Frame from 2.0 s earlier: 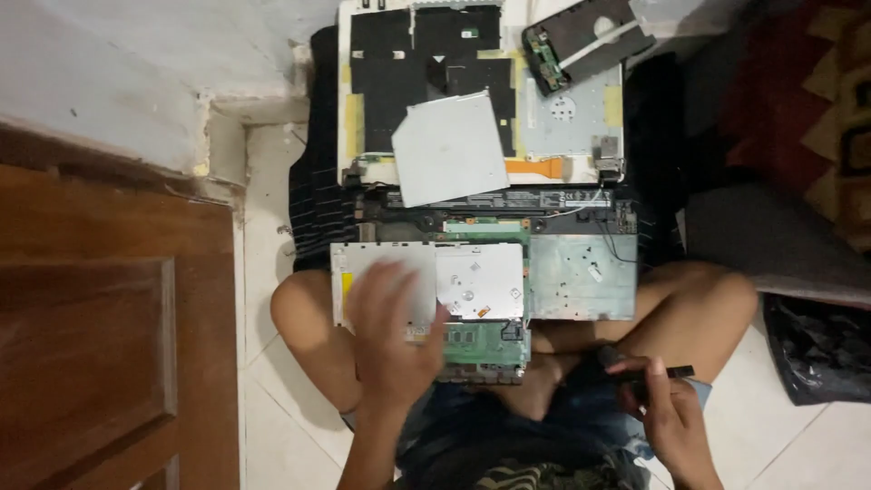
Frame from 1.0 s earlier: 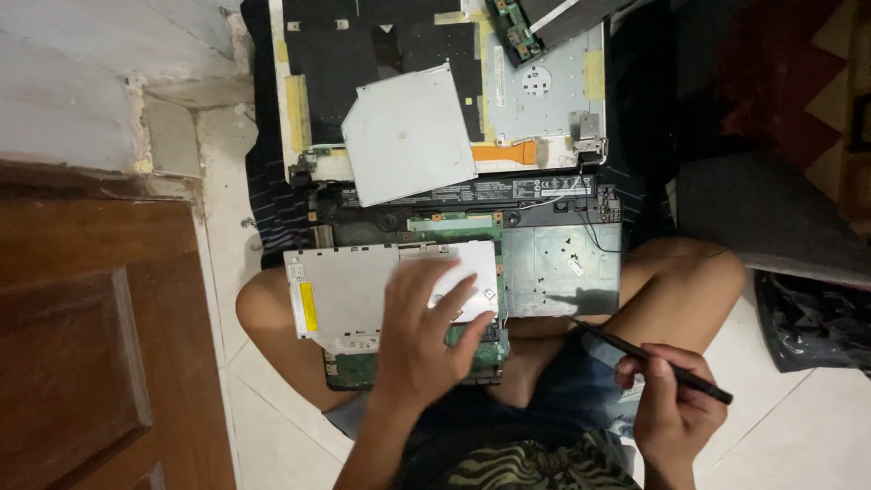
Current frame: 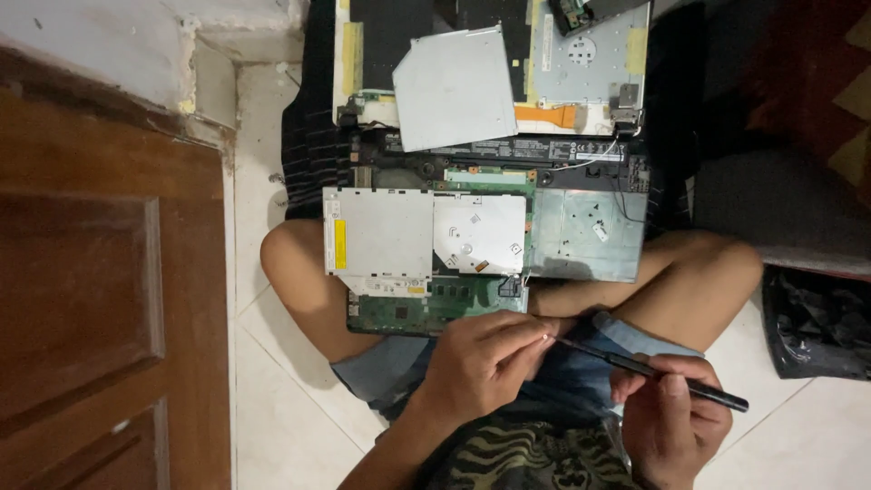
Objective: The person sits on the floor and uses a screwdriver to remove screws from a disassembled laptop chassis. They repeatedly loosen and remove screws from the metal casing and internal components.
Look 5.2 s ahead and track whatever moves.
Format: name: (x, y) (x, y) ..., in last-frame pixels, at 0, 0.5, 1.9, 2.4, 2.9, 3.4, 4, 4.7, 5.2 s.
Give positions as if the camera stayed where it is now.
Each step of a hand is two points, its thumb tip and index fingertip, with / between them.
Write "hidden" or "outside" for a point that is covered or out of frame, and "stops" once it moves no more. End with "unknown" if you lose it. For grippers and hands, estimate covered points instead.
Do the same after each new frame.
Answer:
black precision screwdriver: (651, 372) (646, 381) (623, 430) (578, 394) (619, 362) (578, 289) (564, 285) (536, 278) (548, 283)
left hand: (550, 344)/(553, 327) (533, 333)/(534, 327) (504, 393)/(485, 408) (500, 367)/(479, 390) (508, 340)/(505, 318) (511, 281)/(517, 225) stops
right hand: (677, 379)/(655, 364) (657, 388)/(646, 370) (591, 430)/(589, 421) (592, 407)/(582, 373) (612, 379)/(625, 357) (591, 304)/(604, 299) (585, 292)/(601, 310) (583, 286)/(575, 301) (579, 296)/(589, 313)

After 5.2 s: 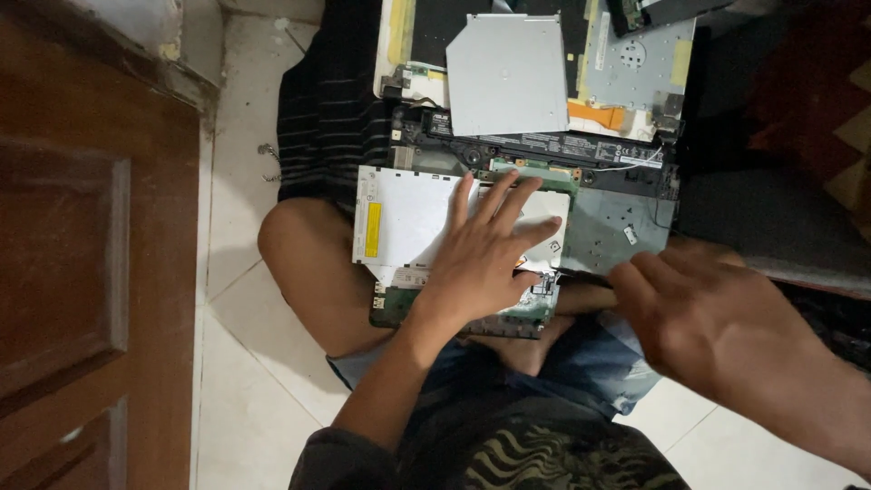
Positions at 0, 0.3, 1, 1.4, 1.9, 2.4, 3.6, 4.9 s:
right hand: (632, 295)/(643, 312) (614, 299)/(620, 295) (629, 311)/(608, 297) (608, 298)/(619, 317) (601, 304)/(613, 311) (631, 316)/(614, 321) (644, 312)/(617, 306) (621, 313)/(629, 331)

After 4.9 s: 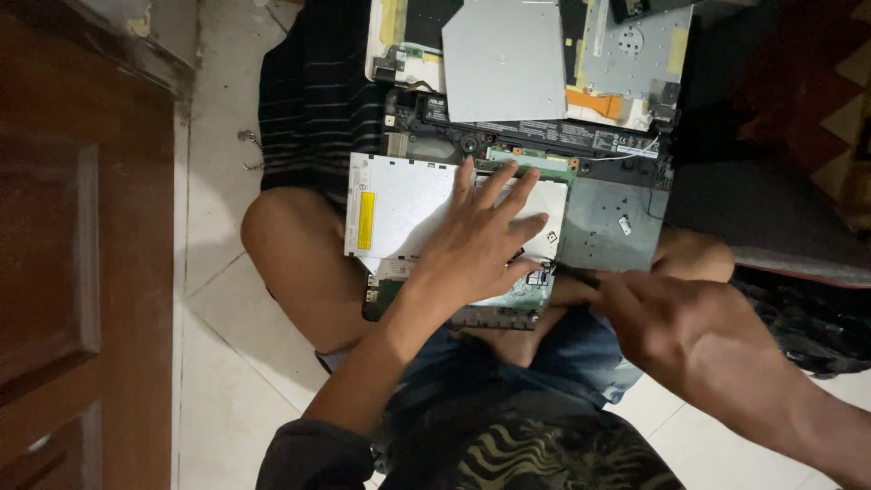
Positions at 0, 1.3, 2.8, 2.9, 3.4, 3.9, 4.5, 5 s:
black precision screwdriver: (589, 279) (601, 282) (594, 274) (592, 273) (607, 274) (583, 275) (641, 265) (666, 268)
left hand: (540, 266)/(542, 219) (535, 262)/(549, 222) (494, 189)/(522, 151) (496, 193)/(521, 152) (519, 206)/(543, 170) (532, 245)/(553, 202) (532, 241)/(551, 202) (567, 274)/(567, 242)
right hand: (616, 304)/(624, 322) (607, 303)/(652, 324) (614, 299)/(597, 248) (613, 290)/(605, 254) (611, 285)/(602, 237) (600, 292)/(592, 252) (651, 274)/(650, 237) (697, 272)/(678, 248)

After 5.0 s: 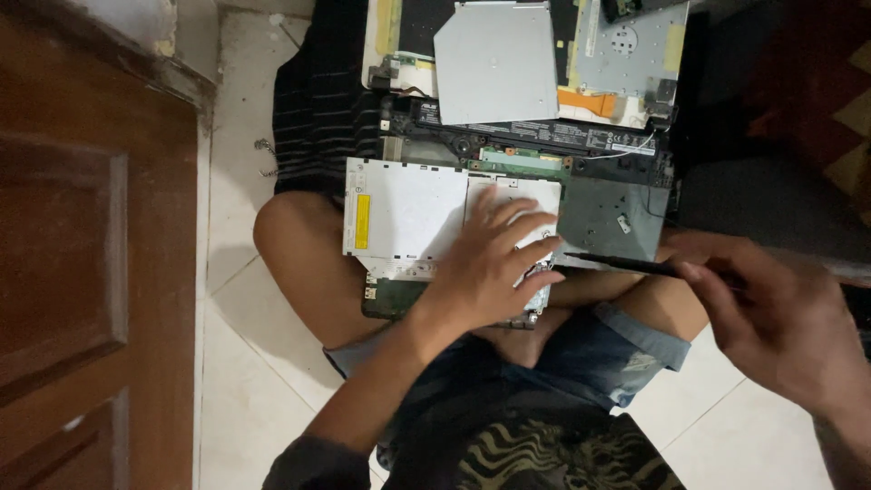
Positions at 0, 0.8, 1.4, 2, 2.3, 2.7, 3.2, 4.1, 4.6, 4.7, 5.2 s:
black precision screwdriver: (659, 269) (664, 282) (663, 290) (621, 399) (611, 415) (632, 361) (642, 245) (607, 226) (604, 226) (604, 227) (581, 225)
left hand: (561, 276)/(561, 244) (581, 269)/(564, 268) (580, 275)/(563, 274) (528, 385)/(525, 385) (514, 403)/(511, 402) (555, 348)/(568, 309) (526, 227)/(534, 191) (522, 229)/(537, 201) (517, 233)/(536, 203) (517, 232)/(536, 205) (499, 238)/(533, 216)
right hand: (689, 273)/(671, 249) (705, 287)/(706, 266) (700, 299)/(687, 274) (625, 422)/(616, 390) (594, 426)/(603, 404) (622, 380)/(625, 359) (644, 259)/(648, 236) (603, 237)/(614, 225) (601, 239)/(609, 225) (601, 244)/(608, 223) (594, 254)/(589, 228)

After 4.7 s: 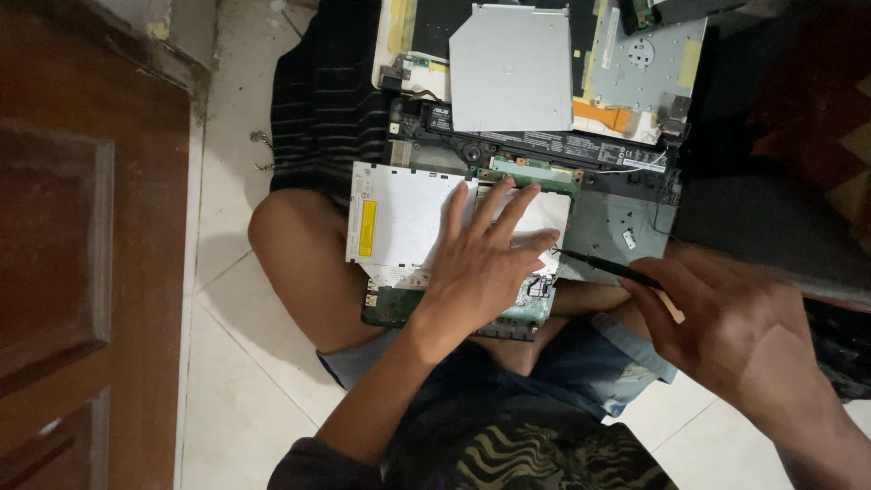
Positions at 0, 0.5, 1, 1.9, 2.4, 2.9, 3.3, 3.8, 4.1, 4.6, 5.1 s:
black precision screwdriver: (631, 274) (607, 269) (585, 262) (617, 265) (601, 259) (606, 263) (603, 265) (583, 260) (590, 263) (584, 257) (575, 255)
left hand: (534, 266)/(555, 238) (514, 269)/(551, 249) (529, 267)/(553, 252) (529, 264)/(553, 251) (536, 262)/(553, 246) (537, 261)/(551, 245) (537, 258)/(550, 219) stops
right hand: (627, 291)/(636, 269) (620, 301)/(616, 274) (611, 287)/(626, 303) (603, 284)/(631, 249) (600, 283)/(642, 286) (599, 284)/(647, 297) (600, 287)/(645, 298) (600, 283)/(619, 291) (587, 286)/(632, 303) (580, 273)/(623, 293) (600, 282)/(615, 288)

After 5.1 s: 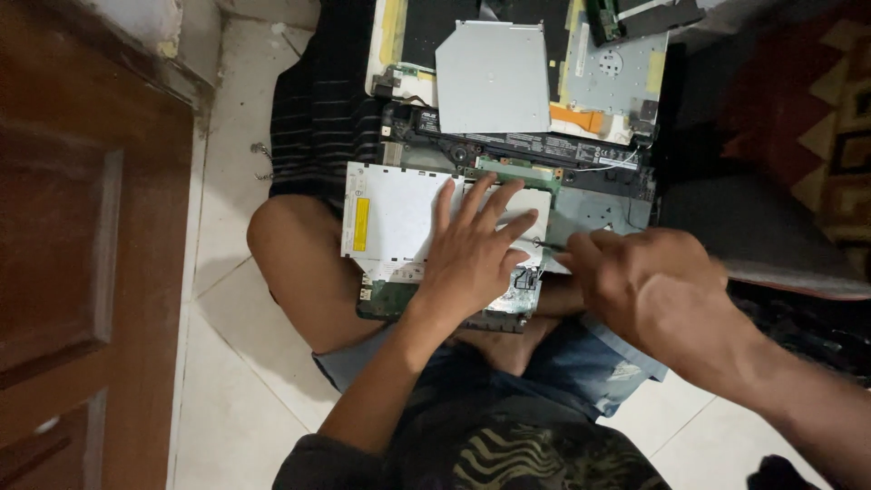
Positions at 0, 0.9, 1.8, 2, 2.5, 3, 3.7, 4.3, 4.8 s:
black precision screwdriver: (559, 248) (561, 245) (563, 247) (569, 247) (575, 248) (583, 245) (578, 245) stops
right hand: (584, 272)/(598, 278) (553, 260)/(604, 267) (591, 304)/(571, 252) (569, 272)/(607, 274) (572, 268)/(619, 276) (579, 265)/(610, 257) (569, 260)/(622, 269) (569, 262)/(610, 274) (569, 255)/(627, 260)

